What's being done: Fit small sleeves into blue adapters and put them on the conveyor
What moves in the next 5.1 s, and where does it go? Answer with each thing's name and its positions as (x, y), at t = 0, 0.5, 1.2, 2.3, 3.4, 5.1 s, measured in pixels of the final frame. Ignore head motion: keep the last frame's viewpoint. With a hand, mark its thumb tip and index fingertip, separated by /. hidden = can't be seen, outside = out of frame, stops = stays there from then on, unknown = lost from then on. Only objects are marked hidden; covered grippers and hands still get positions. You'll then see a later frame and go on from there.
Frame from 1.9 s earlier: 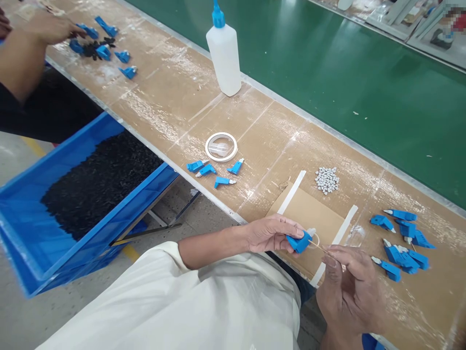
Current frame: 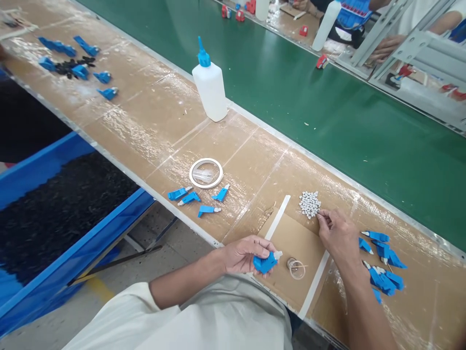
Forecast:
blue adapter with white tip: (267, 262) (267, 260) (282, 266) (288, 275) (289, 276) (320, 138)
small grey sleeve: hidden (318, 211) (328, 252) (298, 268) hidden hidden
left hand: (268, 256)/(273, 257) (268, 255)/(273, 259) (284, 255)/(287, 258) (293, 265)/(298, 262) (297, 271)/(301, 267) unknown
right hand: (320, 216)/(316, 215) (320, 212)/(318, 213) (330, 253)/(325, 254) (301, 270)/(298, 272) (299, 271)/(299, 270) unknown

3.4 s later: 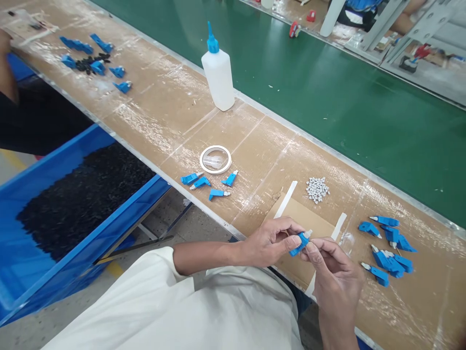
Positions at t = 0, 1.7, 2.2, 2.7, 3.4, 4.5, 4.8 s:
blue adapter with white tip: (299, 243) (329, 121) stops
blue adapter with white tip: hidden outside outside outside (331, 244) (329, 349) (304, 279)

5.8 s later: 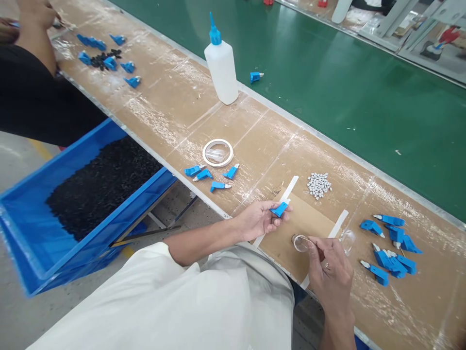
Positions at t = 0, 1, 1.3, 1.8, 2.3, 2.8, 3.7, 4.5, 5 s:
blue adapter with white tip: (280, 208) (282, 227) (286, 231) (291, 241) (291, 240) (289, 237) (274, 217) (275, 217) (298, 229)
thin wooden applicator stick: (305, 240) (305, 246) (317, 248) (312, 248) (310, 249) (322, 251) (305, 247) stops
small grey sleeve: hidden hidden hidden hidden hidden hidden hidden (336, 195) (327, 235)
left hand: (278, 205)/(292, 208) (288, 224)/(286, 224) (292, 226)/(289, 229) (300, 235)/(295, 238) (301, 236)/(295, 237) (293, 231)/(290, 235) (279, 213)/(277, 212) (279, 212)/(277, 213) (304, 221)/(301, 224)
right hand: (311, 244)/(305, 239) (313, 250)/(309, 254) (329, 254)/(327, 256) (322, 256)/(320, 255) (318, 256)/(317, 256) (338, 262)/(337, 261) (340, 194)/(335, 195) (335, 194)/(338, 199) (326, 234)/(320, 237)

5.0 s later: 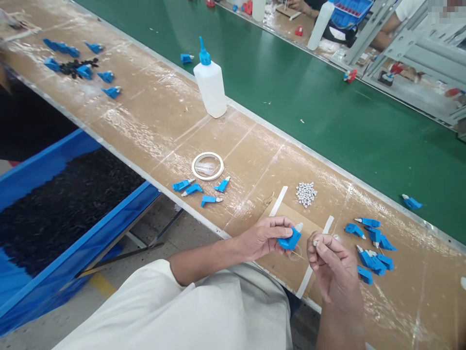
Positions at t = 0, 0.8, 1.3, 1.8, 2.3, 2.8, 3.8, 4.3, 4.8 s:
blue adapter with white tip: (291, 238) (285, 243) (290, 247) (292, 257) (292, 266) (286, 269) (287, 258) (288, 256) (292, 272)
small grey sleeve: (316, 242) (321, 254) (314, 257) (303, 257) (300, 258) (299, 260) hidden hidden hidden
left hand: (295, 231)/(293, 233) (292, 234)/(287, 236) (293, 236)/(288, 239) (296, 242)/(296, 247) (297, 244)/(293, 251) (296, 245)/(293, 252) (295, 251)/(293, 244) (292, 250)/(293, 244) (301, 266)/(294, 259)
right hand: (316, 241)/(310, 244) (322, 252)/(322, 251) (314, 259)/(314, 254) (305, 260)/(299, 258) (302, 262)/(297, 262) (299, 263)/(294, 262) (300, 254)/(297, 257) (297, 253)/(295, 254) (304, 267)/(295, 247)

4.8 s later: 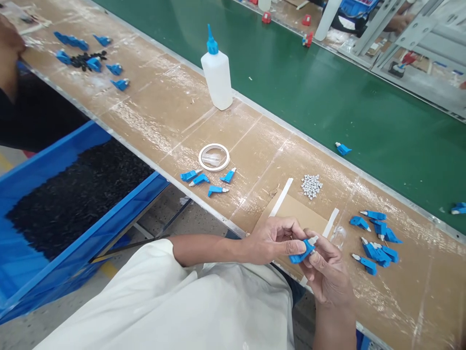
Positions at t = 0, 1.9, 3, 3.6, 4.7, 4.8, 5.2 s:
blue adapter with white tip: (302, 251) (251, 78) stops
blue adapter with white tip: (342, 149) (342, 169) (322, 253) (298, 220) (289, 221) (292, 224) (302, 239)
thin wooden applicator stick: (303, 245) (303, 245) (303, 245) (303, 245) (304, 246) (309, 245) (325, 251)
left hand: (309, 249)/(301, 245) (348, 167)/(352, 166) (330, 243)/(311, 241) (301, 219)/(299, 219) (295, 217)/(288, 219) (298, 219)/(290, 221) (309, 233)/(297, 235)
right hand: (312, 252)/(302, 235) (354, 269)/(342, 259) (321, 256)/(316, 246) (310, 251)/(313, 247) (311, 251)/(308, 252) (315, 250)/(313, 253) (337, 260)/(335, 260)

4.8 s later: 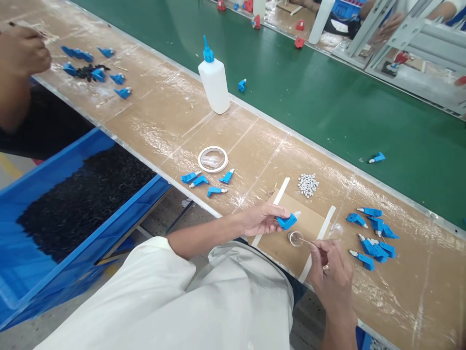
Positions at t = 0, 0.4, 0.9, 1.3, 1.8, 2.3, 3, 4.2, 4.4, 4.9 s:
blue adapter with white tip: (288, 221) (296, 235) (295, 235) (294, 234) (293, 229) (282, 216) (266, 218) (275, 225) (282, 214) (285, 207)
blue adapter with white tip: (376, 157) (376, 157) (376, 157) (376, 157) (376, 157) (376, 157) (341, 131) (348, 212) stops
thin wooden applicator stick: (306, 241) (319, 246) (313, 241) (310, 241) (318, 242) (301, 241) stops
left hand: (294, 216)/(286, 218) (304, 229)/(293, 231) (305, 229)/(294, 233) (301, 229)/(290, 232) (298, 224)/(290, 226) (286, 213)/(280, 214) (269, 211)/(271, 216) (280, 219)/(280, 224) (285, 209)/(279, 212) (289, 202)/(286, 202)
right hand: (311, 245)/(309, 248) (331, 253)/(330, 254) (322, 246)/(318, 249) (316, 245)/(311, 250) (327, 248)/(327, 250) (306, 249)/(308, 237) (331, 138)/(338, 135) (407, 222)/(404, 219) (373, 235)/(372, 233) (318, 206)/(314, 205)

